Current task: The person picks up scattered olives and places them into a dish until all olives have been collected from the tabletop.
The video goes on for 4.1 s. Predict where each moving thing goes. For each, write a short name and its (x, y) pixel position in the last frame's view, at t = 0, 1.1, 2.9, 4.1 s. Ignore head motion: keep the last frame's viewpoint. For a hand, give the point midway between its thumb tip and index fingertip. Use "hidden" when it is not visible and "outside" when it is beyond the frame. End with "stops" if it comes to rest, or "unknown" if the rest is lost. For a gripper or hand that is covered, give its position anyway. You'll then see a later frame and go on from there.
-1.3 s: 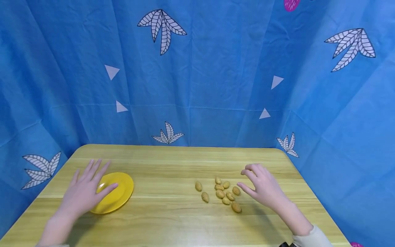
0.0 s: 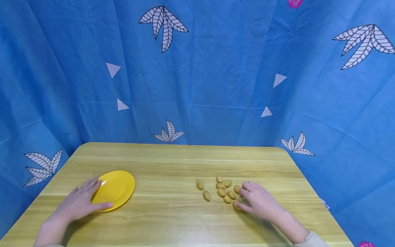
yellow-brown olive: (237, 205) (233, 206) (190, 199) (166, 187)
right hand: (239, 200) (235, 206) (193, 198) (170, 186)

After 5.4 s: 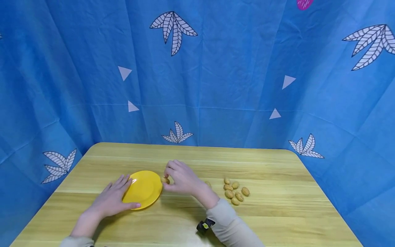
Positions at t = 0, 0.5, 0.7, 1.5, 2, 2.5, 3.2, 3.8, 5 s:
yellow-brown olive: (165, 181) (159, 178) (156, 178) (147, 175) (143, 176) (141, 177) stops
right hand: (168, 180) (162, 177) (159, 177) (149, 174) (145, 176) (143, 176) (142, 176) (142, 176) (151, 172)

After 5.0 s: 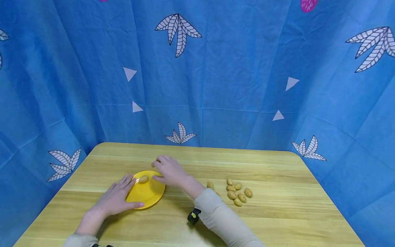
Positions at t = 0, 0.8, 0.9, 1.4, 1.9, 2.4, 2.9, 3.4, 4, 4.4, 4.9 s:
yellow-brown olive: (218, 196) (218, 196) (218, 196) (218, 196) (218, 196) (217, 197) (216, 197) (216, 195) (208, 195) (198, 195) (184, 194)
right hand: (154, 171) (180, 171) (183, 172) (196, 180) (209, 190) (217, 194) (217, 198) (218, 197) (210, 196) (200, 195) (186, 194)

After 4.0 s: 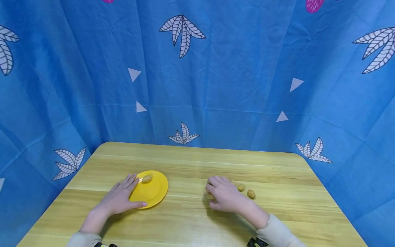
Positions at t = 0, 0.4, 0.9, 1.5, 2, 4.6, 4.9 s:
yellow-brown olive: (210, 196) (201, 196) (187, 195) (174, 188) (160, 184) (142, 179) (142, 180)
right hand: (213, 197) (203, 196) (189, 195) (175, 188) (162, 183) (143, 179) (144, 178)

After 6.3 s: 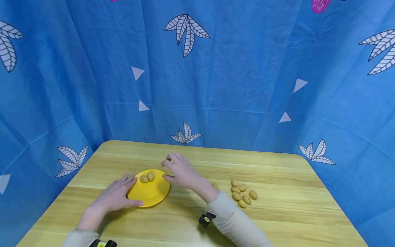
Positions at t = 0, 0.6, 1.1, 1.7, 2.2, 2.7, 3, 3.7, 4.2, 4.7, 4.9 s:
yellow-brown olive: (215, 187) (215, 187) (215, 187) (215, 187) (215, 187) (215, 187) (214, 186) (210, 184) (204, 182) (196, 181) (190, 181)
right hand: (164, 170) (181, 166) (197, 169) (208, 176) (214, 184) (215, 186) (215, 187) (211, 186) (205, 183) (196, 182) (192, 182)

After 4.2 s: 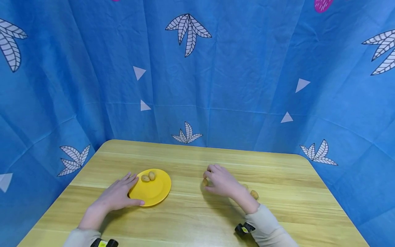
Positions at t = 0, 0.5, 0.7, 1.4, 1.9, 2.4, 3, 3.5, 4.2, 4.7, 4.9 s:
yellow-brown olive: (206, 182) (197, 181) (192, 180) (177, 182) (168, 182) (164, 181) (161, 179) stops
right hand: (206, 183) (198, 182) (193, 182) (178, 183) (169, 182) (165, 180) (162, 178) stops

